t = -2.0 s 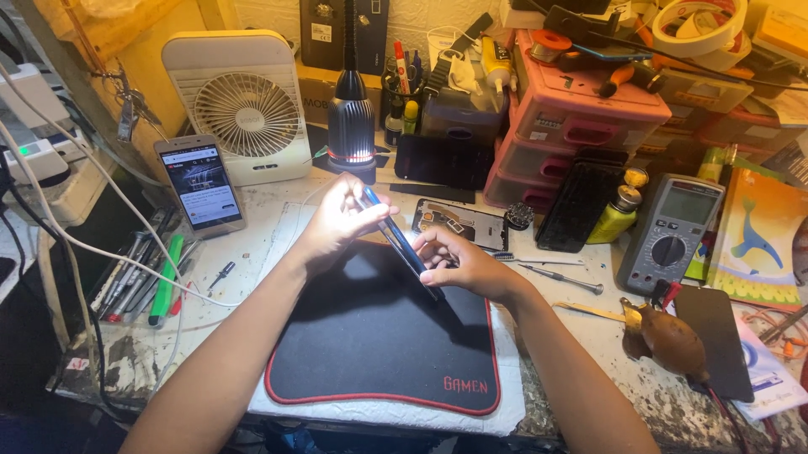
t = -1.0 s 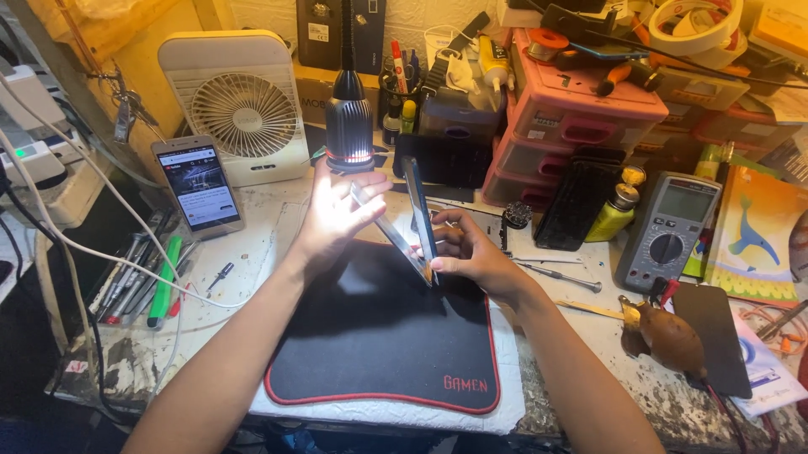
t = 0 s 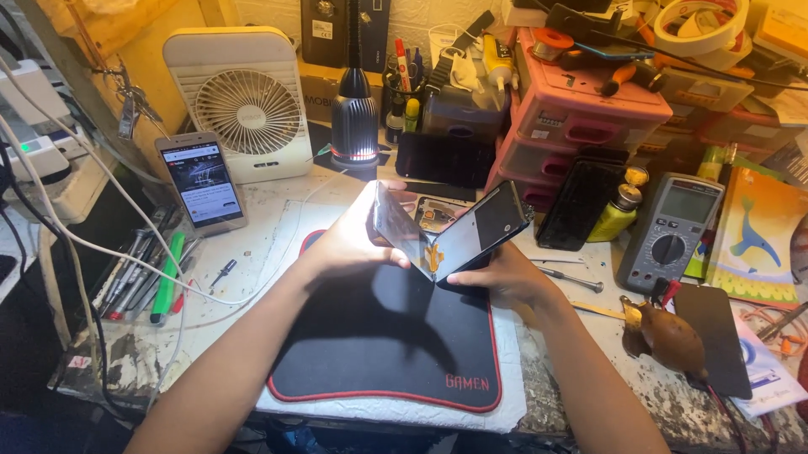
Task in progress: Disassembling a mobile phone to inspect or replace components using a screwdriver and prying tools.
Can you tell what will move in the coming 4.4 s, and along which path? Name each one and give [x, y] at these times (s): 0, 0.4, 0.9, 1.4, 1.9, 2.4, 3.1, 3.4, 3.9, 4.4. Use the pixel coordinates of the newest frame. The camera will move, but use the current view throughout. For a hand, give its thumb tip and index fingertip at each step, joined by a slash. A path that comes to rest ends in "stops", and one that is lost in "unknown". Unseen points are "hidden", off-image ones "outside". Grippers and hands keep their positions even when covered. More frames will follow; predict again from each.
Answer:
blue smartphone with cracked screen: [442, 240] [444, 239] [451, 228] [450, 226] [448, 234] [446, 236] [447, 234] [443, 234] [439, 233] [434, 234]
left hand: [408, 270]/[403, 186] [416, 278]/[414, 212] [412, 263]/[407, 195] [433, 228]/[418, 220] [419, 265]/[418, 239] [421, 266]/[421, 229] [425, 273]/[424, 210] [421, 274]/[419, 210] [421, 277]/[419, 216] [410, 277]/[405, 221]
right hand: [440, 281]/[445, 227] [430, 273]/[448, 218] [458, 268]/[477, 200] [456, 277]/[473, 202] [453, 282]/[467, 207] [454, 287]/[464, 213] [448, 285]/[466, 191] [443, 287]/[462, 194] [441, 291]/[459, 204] [436, 284]/[450, 209]

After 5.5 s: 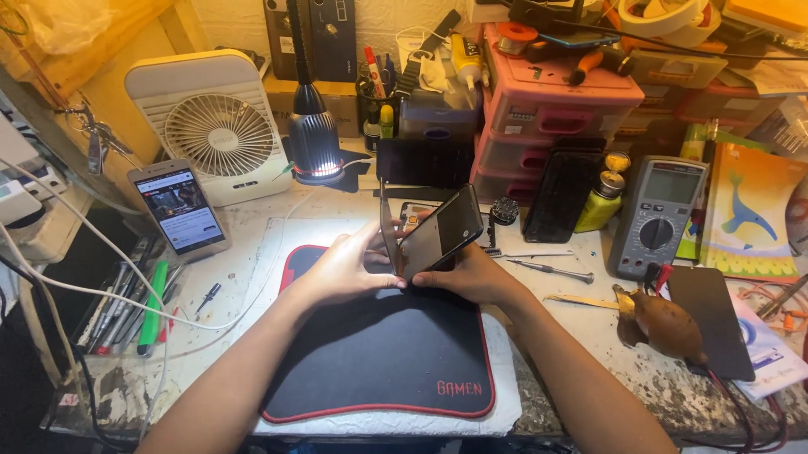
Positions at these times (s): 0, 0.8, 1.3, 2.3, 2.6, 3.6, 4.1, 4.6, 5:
blue smartphone with cracked screen: [427, 237] [424, 231] [422, 228] [418, 233] [399, 248] [401, 231] [401, 222] stops
left hand: [407, 287]/[402, 219] [412, 290]/[408, 223] [412, 289]/[409, 221] [390, 233]/[388, 265] [376, 219]/[372, 256] [398, 243]/[389, 265] [402, 257]/[394, 269] [403, 263]/[393, 273] [414, 281]/[413, 278]
right hand: [408, 281]/[412, 238] [404, 288]/[395, 249] [397, 284]/[391, 252] [426, 230]/[416, 254] [417, 248]/[397, 264] [411, 242]/[423, 279] [406, 254]/[423, 278] [402, 259]/[425, 280] [401, 282]/[417, 295]

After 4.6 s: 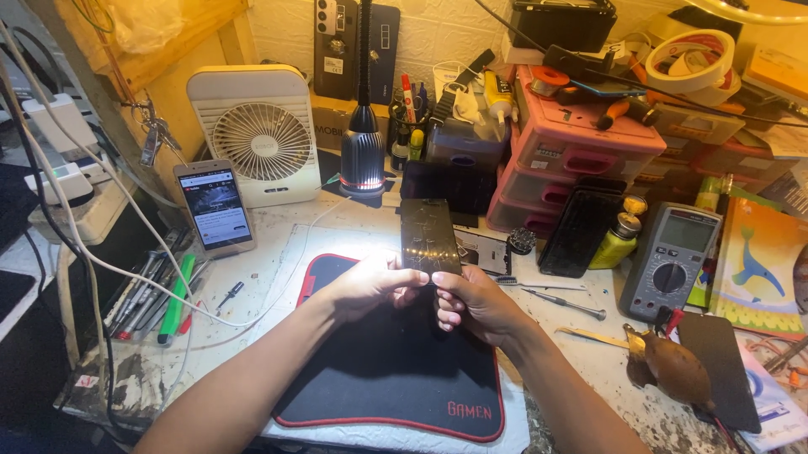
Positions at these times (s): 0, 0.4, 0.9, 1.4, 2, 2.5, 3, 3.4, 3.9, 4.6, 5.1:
blue smartphone with cracked screen: [429, 240] [431, 239] [456, 255] [453, 272] [461, 287] stops
left hand: [427, 280]/[416, 288] [439, 297]/[437, 295] [431, 301]/[430, 286] [428, 301]/[430, 290] [430, 306]/[438, 292] [426, 304]/[437, 288] [427, 315]/[436, 298] [431, 323]/[433, 308] [433, 327]/[432, 313] [416, 292]/[443, 298] [429, 299]/[446, 296]
right hand: [429, 276]/[449, 297] [426, 297]/[441, 311] [501, 247]/[494, 213] [494, 252]/[483, 237] [485, 263]/[469, 252] [487, 262]/[474, 254] [495, 250]/[485, 234] [496, 245]/[486, 231] [500, 245]/[491, 228] [499, 242]/[495, 240] [495, 240]/[492, 241]

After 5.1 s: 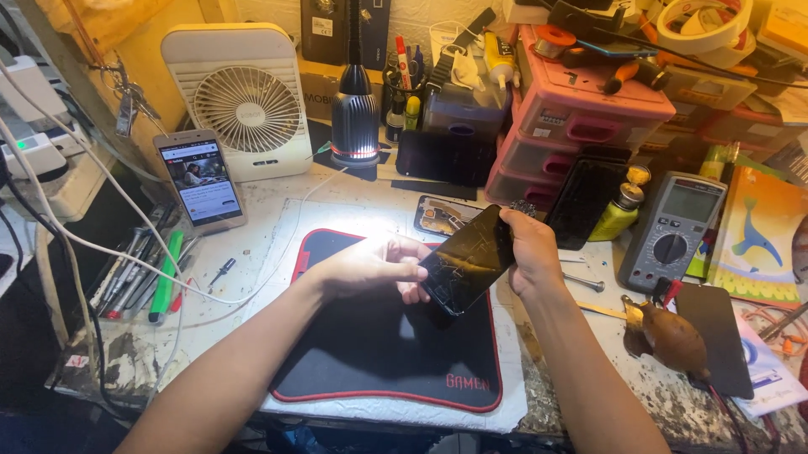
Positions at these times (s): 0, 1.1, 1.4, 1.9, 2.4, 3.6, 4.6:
blue smartphone with cracked screen: [466, 260] [470, 255] [464, 265] [441, 241] [434, 235] [437, 239] [399, 223]
left hand: [427, 274]/[444, 270] [439, 283]/[444, 268] [436, 276]/[432, 285] [427, 247]/[433, 220] [449, 286]/[436, 207] [450, 288]/[432, 201] [388, 195]/[421, 206]
right hand: [494, 213]/[492, 214] [515, 208]/[505, 199] [501, 211]/[492, 199] [460, 247]/[482, 179] [472, 242]/[466, 206] [478, 239]/[472, 221] [414, 278]/[407, 239]

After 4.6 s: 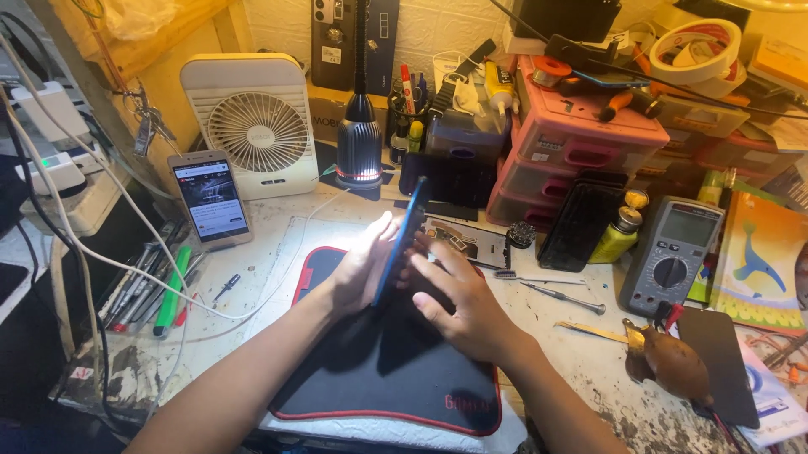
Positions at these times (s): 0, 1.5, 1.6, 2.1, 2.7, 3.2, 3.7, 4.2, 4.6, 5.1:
blue smartphone with cracked screen: [400, 242] [397, 242] [388, 241] [391, 239] [392, 243] [392, 242] [389, 238] stops
left hand: [390, 215]/[423, 226] [393, 215]/[396, 220] [390, 217]/[387, 217] [403, 223]/[392, 214] [417, 231]/[393, 212] [414, 232]/[391, 216] [420, 230]/[384, 211] stops
right hand: [414, 297]/[408, 258] [411, 284]/[424, 250] [400, 294]/[404, 261] [413, 284]/[404, 264] [416, 283]/[412, 272] [417, 278]/[411, 270] [423, 275]/[421, 273] [428, 264]/[423, 265] [423, 263]/[418, 265] [427, 264]/[425, 271]

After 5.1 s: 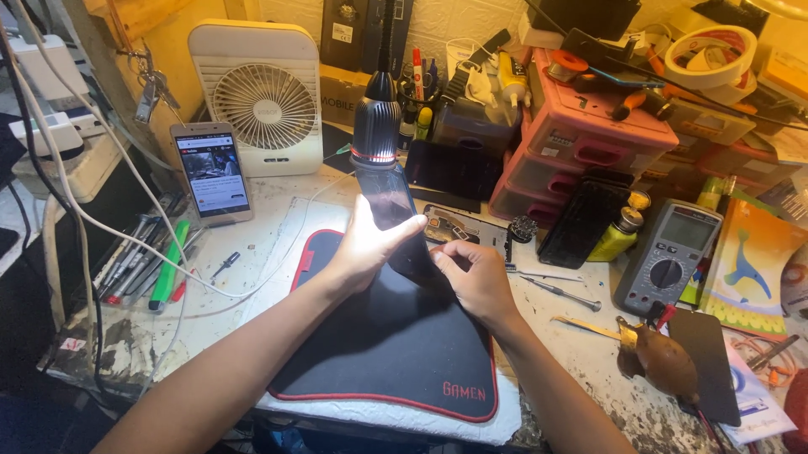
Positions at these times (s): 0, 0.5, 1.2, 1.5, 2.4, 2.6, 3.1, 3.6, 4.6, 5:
blue smartphone with cracked screen: [396, 223] [396, 223] [392, 222] [391, 220] [368, 215] [368, 212] [377, 221] [396, 225] [395, 227] [398, 239]
left hand: [434, 218]/[399, 200] [429, 222]/[401, 205] [433, 217]/[404, 204] [426, 214]/[388, 202] [398, 202]/[355, 189] [398, 198]/[353, 181] [404, 192]/[374, 190] [414, 219]/[397, 211] [421, 226]/[401, 206] [412, 217]/[400, 209]
right hand: [433, 255]/[430, 261] [427, 262]/[422, 259] [429, 260]/[428, 260] [437, 254]/[436, 256] [460, 255]/[454, 253] [476, 261]/[470, 261] [497, 256]/[492, 263] [427, 264]/[415, 256] [429, 261]/[420, 268] [423, 265]/[417, 279]

